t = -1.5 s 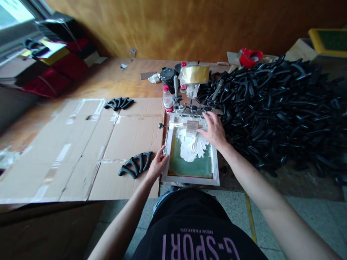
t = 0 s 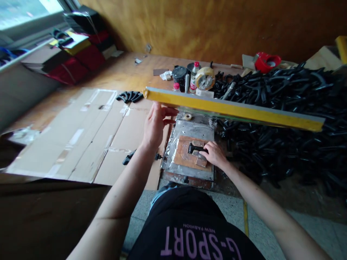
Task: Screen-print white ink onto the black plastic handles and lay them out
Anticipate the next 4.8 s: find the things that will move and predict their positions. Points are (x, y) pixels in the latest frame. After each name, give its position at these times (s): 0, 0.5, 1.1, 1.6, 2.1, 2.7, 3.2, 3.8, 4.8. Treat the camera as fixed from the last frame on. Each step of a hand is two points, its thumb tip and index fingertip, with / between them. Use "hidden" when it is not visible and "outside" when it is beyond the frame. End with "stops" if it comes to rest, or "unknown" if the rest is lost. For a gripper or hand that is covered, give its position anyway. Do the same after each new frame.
yellow-edged screen printing frame: (228, 112) (223, 106) (223, 106) (223, 106) (223, 106) (223, 106) (223, 106) (223, 106) (194, 149)
small wooden squeegee: (205, 94) (205, 94) (205, 94) (205, 94) (205, 94) (205, 94) (205, 94) (205, 94) (194, 143)
bunch of black plastic handles: (130, 157) (130, 157) (132, 152) (131, 148) (120, 112) (123, 109) stops
black plastic handle: (196, 149) (149, 163) (123, 157) (121, 156) (110, 115) (111, 110) stops
black plastic handle: hidden hidden hidden hidden hidden hidden (235, 143) (209, 148) hidden
left hand: (156, 102)/(169, 103) (145, 159)/(150, 165) (127, 158)/(128, 163) (145, 161)/(141, 153) (129, 121)/(126, 117) (126, 122)/(119, 119) unknown
right hand: (204, 148)/(207, 149) (151, 165)/(154, 164) (145, 159)/(147, 155) (145, 158)/(146, 154) (149, 164)/(141, 158) (143, 165)/(140, 159) (231, 156)/(226, 153) (203, 148)/(198, 149) (199, 145)/(196, 146)

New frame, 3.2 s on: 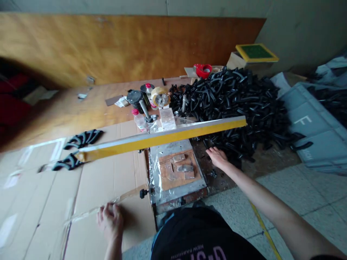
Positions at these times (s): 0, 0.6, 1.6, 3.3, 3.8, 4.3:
yellow-edged screen printing frame: (168, 136) (168, 136) (176, 164) (175, 133) (175, 133) (177, 168)
small wooden squeegee: (167, 118) (167, 118) (174, 160) (167, 115) stops
black plastic handle: (208, 145) (181, 165) hidden hidden (133, 187) (133, 187)
black plastic handle: hidden hidden hidden (213, 145) (182, 162) hidden
right hand: (211, 155)/(206, 154) (184, 161)/(180, 164) (179, 160)/(177, 162) (212, 149)/(210, 149) (188, 161)/(183, 158) unknown

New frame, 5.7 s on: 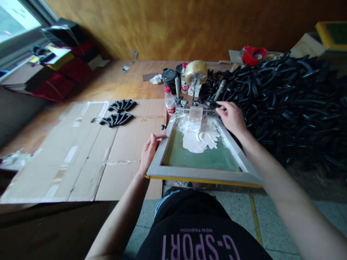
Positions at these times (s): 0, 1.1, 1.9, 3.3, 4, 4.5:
yellow-edged screen printing frame: (200, 147) (196, 113) (196, 113) (194, 151) (194, 152) (213, 115)
small wooden squeegee: (195, 118) (195, 118) (195, 118) (193, 138) (196, 159) (202, 102)
black plastic handle: hidden (244, 140) (228, 157) hidden hidden (139, 162)
right hand: (215, 113)/(216, 107) (247, 141)/(241, 138) (234, 160)/(227, 154) (193, 140)/(193, 137) (195, 157)/(193, 157) (215, 133)/(217, 135)

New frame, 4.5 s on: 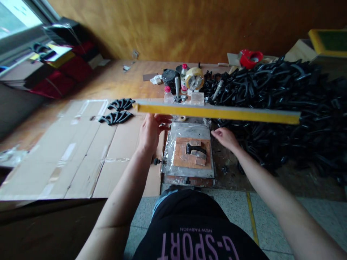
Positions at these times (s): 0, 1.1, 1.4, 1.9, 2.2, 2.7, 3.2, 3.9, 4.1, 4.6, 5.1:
yellow-edged screen printing frame: (211, 113) (204, 109) (205, 123) (192, 149) (193, 149) (193, 150) (217, 107) (224, 109) (224, 109) (218, 106) (193, 148)
small wooden squeegee: (197, 99) (197, 99) (197, 99) (193, 128) (195, 154) (192, 131) (197, 94) stops
black plastic handle: hidden (204, 146) (194, 148) hidden hidden hidden (194, 148) (127, 169) (131, 162) stops
right hand: (213, 131)/(215, 133) (210, 145)/(205, 141) (201, 152)/(196, 148) (194, 134)/(194, 128) (198, 154)/(197, 157) (192, 138)/(188, 129) (202, 146)/(206, 146) (222, 136)/(225, 140) unknown

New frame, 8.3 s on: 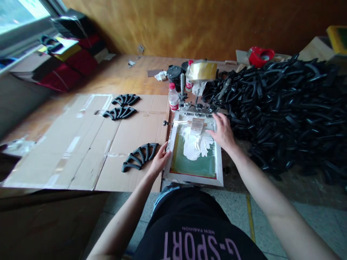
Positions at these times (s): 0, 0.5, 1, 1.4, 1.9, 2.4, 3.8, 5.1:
yellow-edged screen printing frame: (195, 147) (194, 148) (195, 149) (229, 101) (205, 106) stops
small wooden squeegee: (197, 126) (200, 151) (197, 125) hidden hidden hidden hidden hidden
black plastic handle: (147, 152) (147, 152) (147, 152) (147, 152) (147, 152) (145, 148) (141, 145) (142, 145)
black plastic handle: (141, 154) (141, 154) (141, 154) (141, 154) (141, 154) (141, 154) (135, 146) (134, 146)
black plastic handle: (134, 158) (134, 158) (134, 158) (134, 158) (134, 158) (134, 158) (125, 151) (123, 150)
black plastic handle: (130, 166) (130, 166) (130, 166) (130, 166) (130, 166) (130, 166) (117, 152) (112, 154)
black plastic handle: hidden hidden hidden (197, 149) (161, 158) (122, 172) (107, 162) (98, 161)
left hand: (171, 151)/(168, 144) (171, 151)/(170, 147) (167, 146)/(167, 142) (152, 101)/(169, 103) (165, 156)/(173, 160) (129, 167)/(135, 175) (126, 157)/(125, 157) (121, 157)/(122, 157)
right hand: (211, 129)/(212, 119) (201, 153)/(198, 155) (197, 130)/(195, 118) (215, 134)/(217, 134) (172, 159)/(172, 160) (142, 160)/(146, 156) (134, 153)/(137, 153) (132, 153)/(135, 152)

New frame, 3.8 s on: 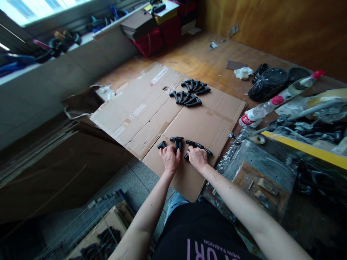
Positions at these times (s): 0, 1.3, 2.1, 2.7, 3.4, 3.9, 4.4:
black plastic handle: (197, 147) (197, 147) (195, 146) (194, 146) (187, 116) (188, 119) (188, 119)
black plastic handle: (190, 144) (190, 143) (186, 143) (187, 143) (183, 112) (185, 116) (185, 116)
black plastic handle: (179, 143) (179, 143) (180, 142) (180, 141) (179, 108) (183, 114) (183, 114)
black plastic handle: (174, 142) (170, 141) (172, 139) (173, 140) (174, 106) (180, 113) (180, 113)
black plastic handle: (163, 147) (160, 144) (163, 139) (163, 140) (173, 102) (185, 115) (198, 128)
black plastic handle: hidden hidden hidden hidden hidden outside (314, 229)
left hand: (178, 150)/(176, 148) (174, 148)/(174, 146) (176, 147)/(176, 146) (187, 156)/(184, 147) (181, 121)/(179, 113) unknown
right hand: (188, 152)/(189, 151) (186, 150)/(187, 149) (192, 152)/(193, 150) (190, 153)/(190, 148) (187, 164)/(186, 154) outside (315, 240)/(326, 241)

